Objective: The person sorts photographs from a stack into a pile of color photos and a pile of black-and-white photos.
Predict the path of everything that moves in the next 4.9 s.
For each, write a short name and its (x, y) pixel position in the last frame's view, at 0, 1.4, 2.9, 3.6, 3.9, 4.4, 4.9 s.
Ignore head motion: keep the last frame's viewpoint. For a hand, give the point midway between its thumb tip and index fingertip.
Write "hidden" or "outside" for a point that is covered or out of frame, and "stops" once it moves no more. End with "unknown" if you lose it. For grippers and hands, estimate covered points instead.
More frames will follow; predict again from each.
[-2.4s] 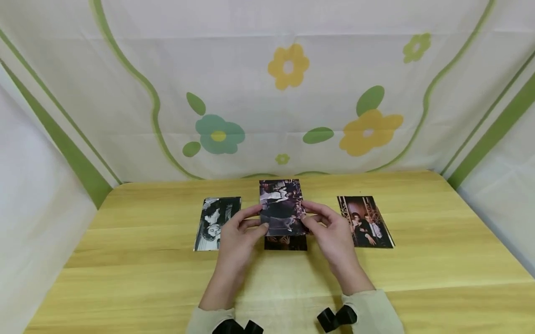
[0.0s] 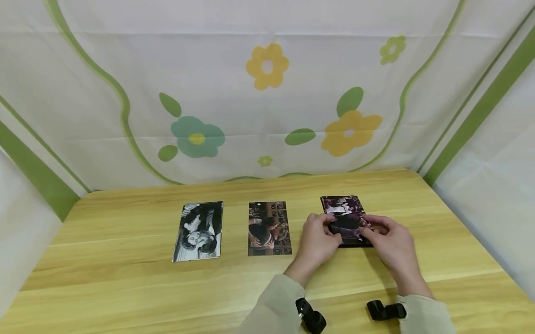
brown-toned color photo: (269, 228) (269, 228) (269, 228) (269, 228) (269, 228) (269, 242) (271, 242)
left hand: (339, 230) (255, 232) (243, 231) (258, 239) (256, 242) (260, 239) (260, 237)
right hand: (364, 224) (309, 221) (302, 223) (294, 226) (291, 227) (287, 231) (285, 231)

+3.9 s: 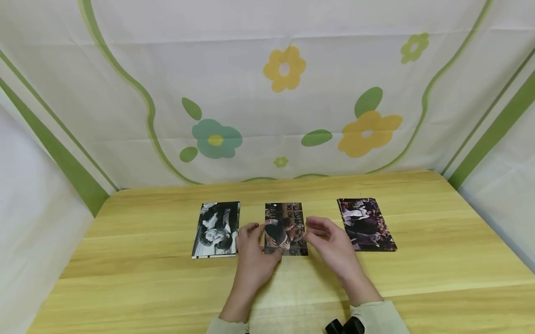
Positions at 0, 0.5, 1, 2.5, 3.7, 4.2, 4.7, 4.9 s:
brown-toned color photo: (285, 228) (284, 228) (284, 228) (284, 224) (288, 216) (287, 216) (288, 217) (292, 216)
left hand: (271, 241) (275, 238) (274, 236) (271, 228) (269, 223) (270, 224) (270, 225) (274, 227)
right hand: (306, 228) (302, 232) (301, 232) (301, 229) (311, 222) (311, 223) (311, 222) (316, 222)

